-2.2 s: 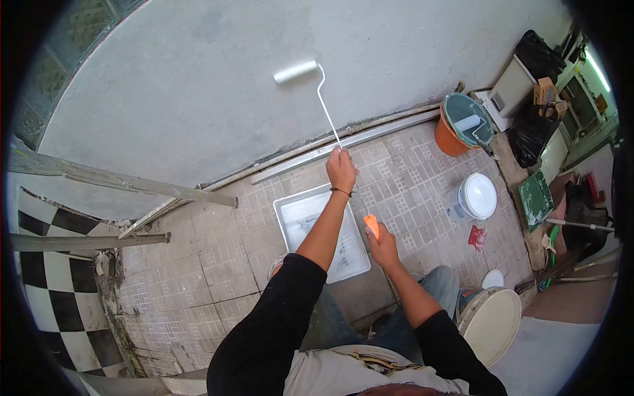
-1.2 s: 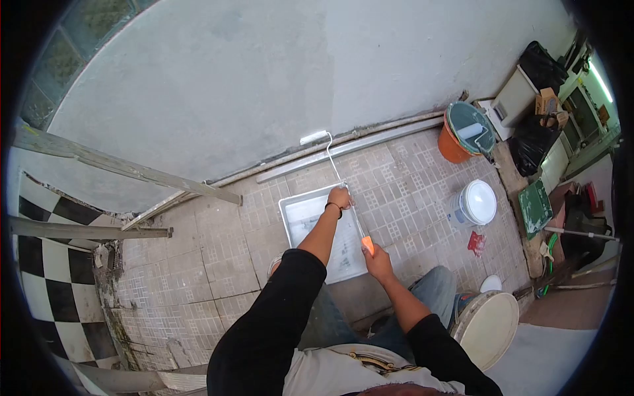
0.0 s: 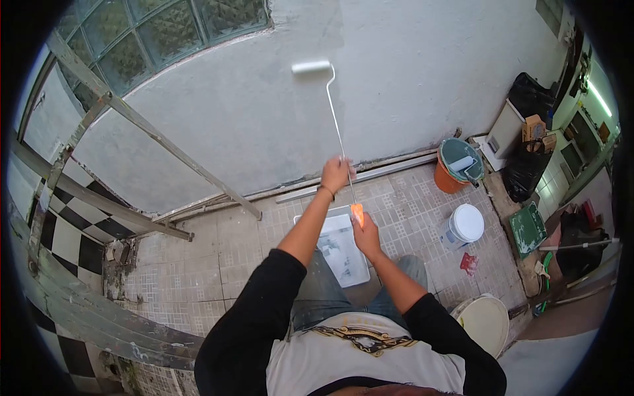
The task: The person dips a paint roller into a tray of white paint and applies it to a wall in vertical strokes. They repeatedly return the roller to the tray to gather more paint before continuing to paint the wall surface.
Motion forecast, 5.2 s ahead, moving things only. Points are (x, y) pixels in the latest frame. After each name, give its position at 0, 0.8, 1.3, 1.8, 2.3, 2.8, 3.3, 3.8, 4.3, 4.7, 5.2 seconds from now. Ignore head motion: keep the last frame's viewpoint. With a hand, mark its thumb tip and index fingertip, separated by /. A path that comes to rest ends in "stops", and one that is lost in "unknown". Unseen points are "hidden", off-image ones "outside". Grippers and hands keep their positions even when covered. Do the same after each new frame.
long paint roller with orange handle: (341, 144) (339, 85) outside outside (365, 92) (362, 136) (360, 129) (360, 165) (362, 142) (363, 172) (354, 97)
left hand: (345, 160)/(350, 163) (345, 118)/(350, 118) (355, 47)/(352, 41) (375, 50)/(365, 41) (388, 161)/(386, 165) (385, 197)/(381, 206) (376, 188)/(373, 194) (379, 220)/(372, 225) (378, 200)/(373, 202) (382, 222)/(376, 228) (372, 168)/(372, 169)
right hand: (353, 215)/(356, 216) (354, 176)/(354, 179) (360, 47)/(359, 57) (386, 17)/(384, 38) (384, 173)/(384, 174) (380, 211)/(382, 213) (377, 202)/(379, 205) (378, 230)/(379, 233) (378, 210)/(379, 212) (381, 233)/(383, 236) (378, 184)/(379, 183)

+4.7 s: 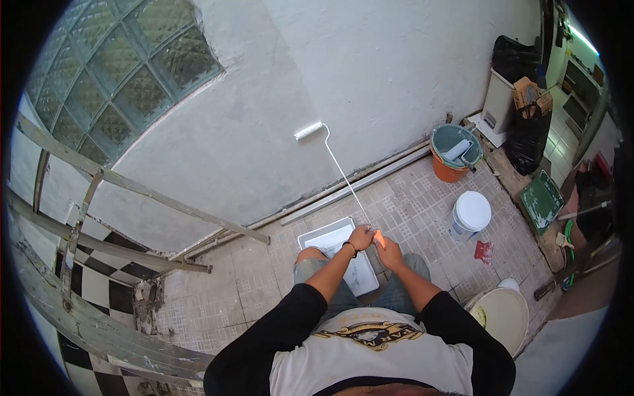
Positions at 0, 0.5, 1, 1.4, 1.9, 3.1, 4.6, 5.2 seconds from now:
long paint roller with orange handle: (349, 184) (316, 116) (262, 4) outside (258, 28) outside (256, 91) (265, 109)
left hand: (376, 229)/(372, 236) (349, 181)/(351, 181) (291, 63)/(295, 61) (238, 13)/(246, 6) (287, 111)/(292, 103) (252, 109)/(258, 99) (278, 176)/(289, 174) (279, 183)/(292, 180)
right hand: (376, 241)/(380, 243) (357, 196)/(360, 194) (305, 79)/(313, 81) (235, 4)/(240, 24) (301, 106)/(309, 110) (228, 10)/(240, 27) (287, 179)/(293, 174) (296, 189)/(299, 185)

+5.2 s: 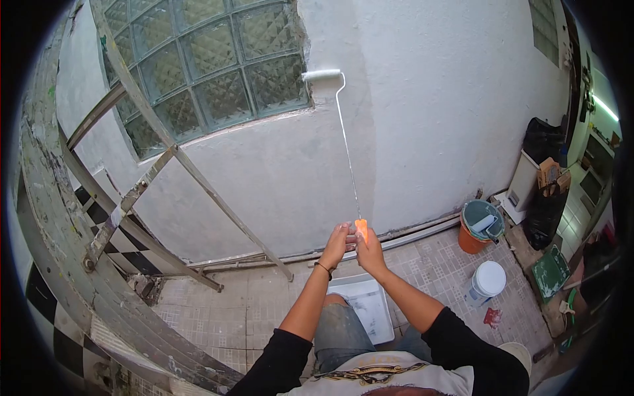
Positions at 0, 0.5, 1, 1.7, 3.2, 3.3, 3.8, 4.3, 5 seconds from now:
long paint roller with orange handle: (348, 153) (355, 175) (369, 235) (399, 328) (385, 324) (385, 325) (398, 344) (387, 330) (395, 337)
left hand: (343, 222)/(352, 223) (358, 225)/(364, 227) (390, 271)/(387, 280) (396, 316)/(397, 320) (388, 321)/(387, 323) (388, 322)/(386, 325) (395, 336)/(388, 338) (387, 324)/(382, 329) (392, 326)/(393, 329)
right hand: (358, 231)/(359, 229) (369, 252)/(370, 250) (392, 304)/(391, 308) (425, 367)/(423, 366) (401, 349)/(401, 352) (401, 349)/(403, 352) (430, 370)/(432, 373) (412, 358)/(414, 364) (422, 360)/(425, 365)

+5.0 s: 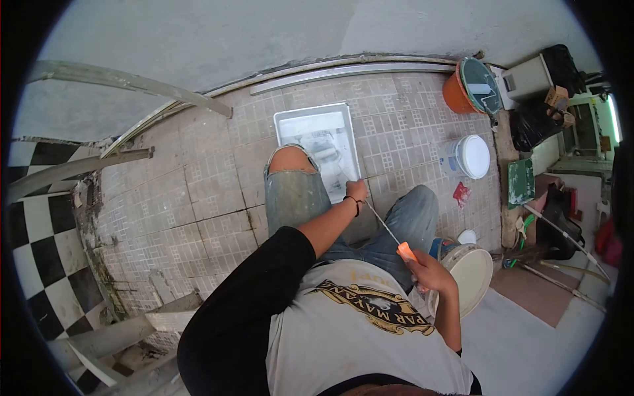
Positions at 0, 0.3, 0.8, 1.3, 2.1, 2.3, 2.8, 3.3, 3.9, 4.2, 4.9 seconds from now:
long paint roller with orange handle: (369, 205) (384, 181) (432, 67) (439, 15) hidden outside (427, 22) hidden hidden hidden (439, 4)
left hand: (360, 180)/(361, 183) (374, 162)/(374, 167) (433, 44)/(431, 48) (440, 22)/(436, 14) outside (465, 26)/(465, 27) (435, 94)/(434, 100) (476, 11)/outside unknown
right hand: (409, 261)/(409, 265) (443, 259)/(445, 254) (441, 193)/(440, 185) (440, 120)/(436, 115) (488, 7)/(480, 5) (459, 55)/(453, 54) (438, 123)/(435, 122) (480, 29)/(470, 31) unknown

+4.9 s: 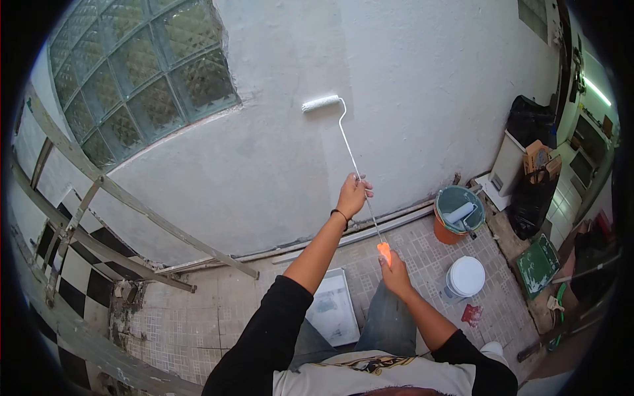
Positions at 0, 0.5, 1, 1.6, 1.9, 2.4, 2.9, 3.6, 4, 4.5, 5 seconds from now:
long paint roller with orange handle: (359, 176) (359, 215) (359, 256) (360, 247) (359, 203) (362, 223) (364, 265) (369, 242) (373, 186) (370, 209) (372, 254)
left hand: (363, 180)/(365, 176) (360, 217)/(365, 218) (361, 258)/(364, 258) (363, 251)/(364, 253) (363, 212)/(365, 214) (365, 228)/(368, 230) (366, 263)/(368, 266) (369, 246)/(372, 243) (376, 205)/(376, 200) (367, 216)/(368, 216) (371, 254)/(374, 255)
right hand: (381, 257)/(385, 258) (370, 281)/(374, 285) (372, 313)/(379, 313) (374, 309)/(381, 305) (370, 277)/(378, 273) (374, 289)/(383, 287) (381, 317)/(385, 318) (381, 303)/(389, 300) (387, 263)/(395, 257) (381, 276)/(389, 272) (386, 308)/(395, 307)

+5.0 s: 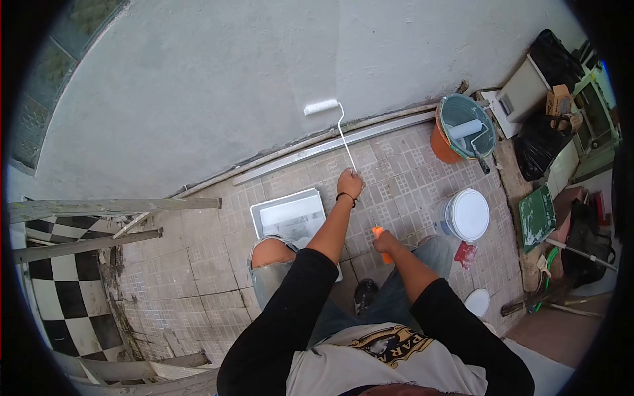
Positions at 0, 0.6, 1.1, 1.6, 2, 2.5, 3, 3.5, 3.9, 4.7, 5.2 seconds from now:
long paint roller with orange handle: (355, 170) (354, 183) (358, 142) (367, 38) outside (367, 68) hidden hidden hidden hidden hidden
left hand: (354, 172)/(358, 173) (360, 183)/(358, 183) (366, 157)/(364, 154) (388, 105)/(384, 87) (412, 50)/(408, 46) (389, 136)/(382, 136) (457, 39)/outside unknown
right hand: (373, 239)/(382, 236) (377, 249)/(379, 248) (374, 225)/(384, 219) (380, 163)/(395, 157) (413, 89)/(432, 84) (389, 197)/(404, 184) (438, 42)/(456, 29) unknown

